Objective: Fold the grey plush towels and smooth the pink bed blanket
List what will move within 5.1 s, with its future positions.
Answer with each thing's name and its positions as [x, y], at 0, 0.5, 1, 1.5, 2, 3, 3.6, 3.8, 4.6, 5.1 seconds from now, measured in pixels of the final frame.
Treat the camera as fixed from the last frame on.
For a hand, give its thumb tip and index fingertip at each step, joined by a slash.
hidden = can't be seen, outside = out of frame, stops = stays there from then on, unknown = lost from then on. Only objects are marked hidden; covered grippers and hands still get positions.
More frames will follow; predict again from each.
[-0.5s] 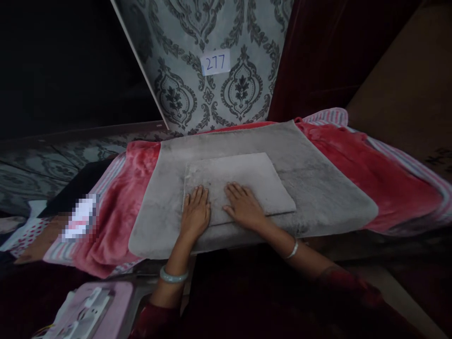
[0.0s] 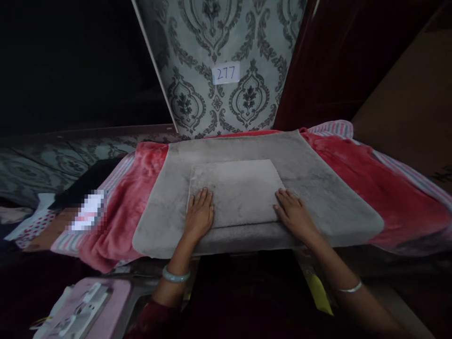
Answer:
left hand: [209, 207]/[211, 194] [202, 179]/[203, 169] [204, 179]/[203, 170] [209, 183]/[207, 172] [223, 207]/[218, 192] [202, 179]/[201, 171] [207, 179]/[203, 171] [206, 177]/[203, 169] [218, 210]/[213, 195] [217, 209]/[212, 195]
right hand: [275, 204]/[272, 192] [208, 178]/[203, 169] [250, 174]/[253, 164] [238, 189]/[235, 178] [228, 202]/[223, 189] [208, 181]/[202, 173] [256, 178]/[257, 168] [269, 183]/[270, 172] [249, 212]/[248, 195] [252, 191]/[247, 179]

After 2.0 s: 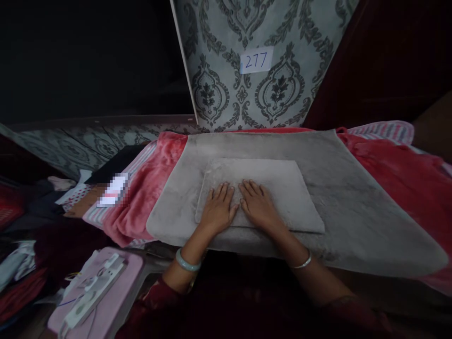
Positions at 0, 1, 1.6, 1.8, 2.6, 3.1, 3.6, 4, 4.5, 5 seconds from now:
left hand: [236, 204]/[232, 188] [217, 172]/[217, 164] [222, 173]/[219, 164] [222, 171]/[219, 163] [231, 206]/[227, 190] [229, 205]/[226, 190] [230, 174]/[228, 164] [228, 173]/[227, 164] [229, 173]/[227, 163] [221, 170]/[219, 161]
right hand: [242, 199]/[238, 186] [223, 175]/[218, 166] [276, 178]/[279, 167] [291, 185]/[292, 174] [263, 214]/[264, 195] [270, 192]/[266, 178] [233, 173]/[232, 163] [272, 168]/[274, 161] [244, 195]/[246, 178] [274, 210]/[275, 194]

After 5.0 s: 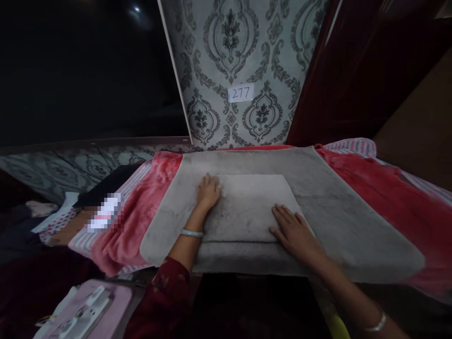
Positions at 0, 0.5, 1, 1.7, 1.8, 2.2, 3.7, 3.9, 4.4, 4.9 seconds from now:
left hand: [217, 187]/[215, 179] [206, 180]/[206, 184] [206, 181]/[206, 186] [204, 183]/[202, 182] [201, 186]/[199, 185] [206, 220]/[208, 208] [227, 187]/[221, 179] [228, 189]/[222, 180] [225, 189]/[225, 181] [226, 204]/[226, 193]
right hand: [270, 224]/[268, 208] [214, 187]/[214, 176] [213, 189]/[216, 180] [256, 203]/[257, 190] [240, 209]/[239, 196] [216, 226]/[215, 210] [239, 185]/[242, 176] [268, 186]/[271, 178] [231, 219]/[232, 203] [274, 227]/[278, 209]

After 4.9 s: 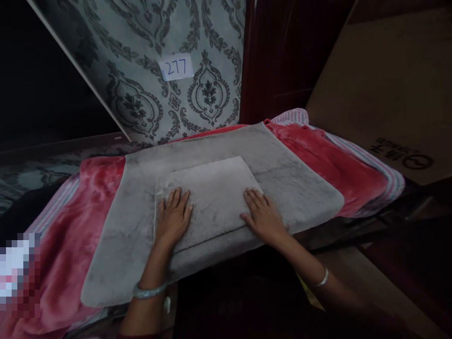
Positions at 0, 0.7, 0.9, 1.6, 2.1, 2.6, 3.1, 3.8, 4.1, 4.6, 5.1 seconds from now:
left hand: [189, 206]/[188, 193] [203, 209]/[188, 195] [226, 217]/[212, 199] [176, 194]/[171, 183] [180, 195]/[175, 184] [180, 194]/[176, 184] [187, 219]/[185, 204] [185, 219]/[183, 204] [184, 219]/[183, 204] [183, 218]/[183, 203] [160, 211]/[155, 204]
right hand: [240, 213]/[241, 195] [243, 206]/[240, 192] [243, 207]/[239, 192] [191, 195]/[186, 180] [217, 178]/[218, 167] [228, 190]/[226, 178] [210, 227]/[208, 206] [197, 195]/[194, 177] [188, 187]/[188, 175] [229, 170]/[230, 161] [248, 181]/[248, 174]

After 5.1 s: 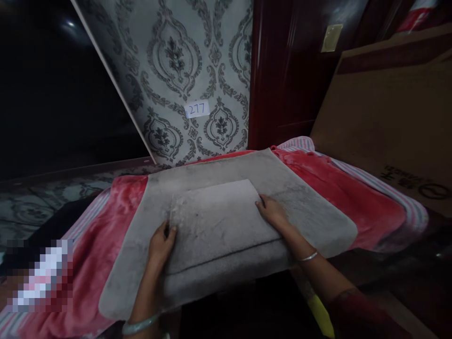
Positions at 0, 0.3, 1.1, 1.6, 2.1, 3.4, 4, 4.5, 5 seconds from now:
small grey plush towel: [220, 222] [220, 223] [215, 220] [220, 213] [222, 202] [220, 222] stops
left hand: [175, 226]/[170, 219] [179, 218]/[176, 222] [179, 212]/[180, 209] [190, 184]/[191, 180] [176, 191]/[175, 185] [173, 209]/[171, 203] [176, 221]/[167, 213] [179, 237]/[171, 221] [174, 225]/[165, 216]

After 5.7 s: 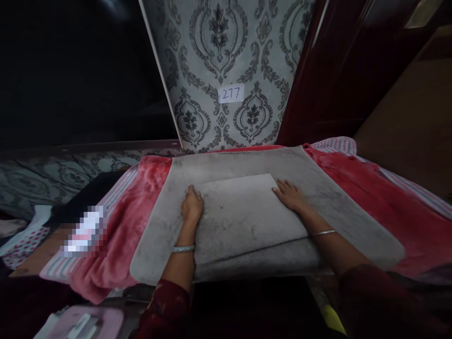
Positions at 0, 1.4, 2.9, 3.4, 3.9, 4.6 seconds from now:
small grey plush towel: [244, 215] [244, 215] [244, 181] [248, 198] [239, 215] [235, 207]
left hand: [198, 194]/[191, 186] [206, 220]/[204, 201] [204, 209]/[213, 205] [223, 188]/[219, 182] [199, 205]/[200, 204] [203, 189]/[198, 187]
right hand: [273, 188]/[273, 181] [227, 196]/[220, 189] [285, 144]/[285, 144] [298, 176]/[298, 173] [292, 205]/[287, 207] [272, 192]/[271, 193]

